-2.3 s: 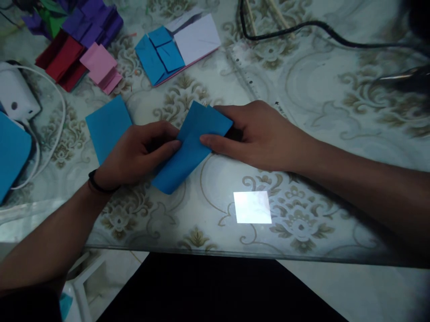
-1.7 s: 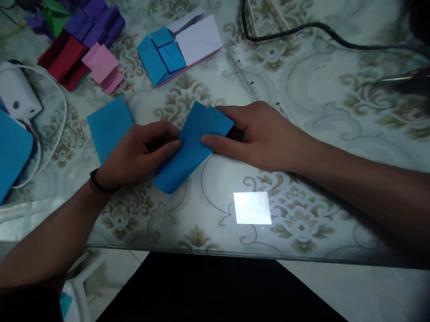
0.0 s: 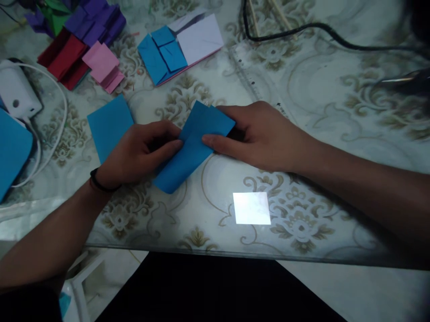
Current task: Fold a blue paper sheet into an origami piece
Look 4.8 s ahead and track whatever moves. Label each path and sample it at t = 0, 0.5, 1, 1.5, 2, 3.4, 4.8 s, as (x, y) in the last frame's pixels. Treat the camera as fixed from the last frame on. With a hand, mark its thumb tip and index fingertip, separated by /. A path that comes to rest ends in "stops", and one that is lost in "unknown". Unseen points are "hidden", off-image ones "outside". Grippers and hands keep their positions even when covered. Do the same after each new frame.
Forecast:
folded blue paper: (193, 146) (187, 151) (186, 153) (186, 153) (187, 152) (189, 160) (177, 151)
left hand: (186, 145)/(185, 146) (180, 144)/(180, 150) (179, 144)/(178, 149) (178, 142)/(177, 151) (180, 142)/(168, 143) (185, 153)/(180, 162) (175, 141)/(169, 148)
right hand: (203, 141)/(222, 143) (196, 141)/(208, 145) (196, 139)/(205, 146) (197, 137)/(206, 144) (198, 138)/(206, 145) (195, 140)/(211, 146) (196, 131)/(207, 146)

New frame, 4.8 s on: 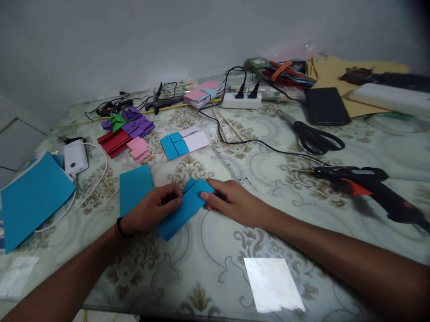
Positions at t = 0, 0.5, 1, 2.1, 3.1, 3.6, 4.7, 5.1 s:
left hand: (185, 200)/(179, 204) (182, 191)/(177, 197) (186, 198)/(180, 201) stops

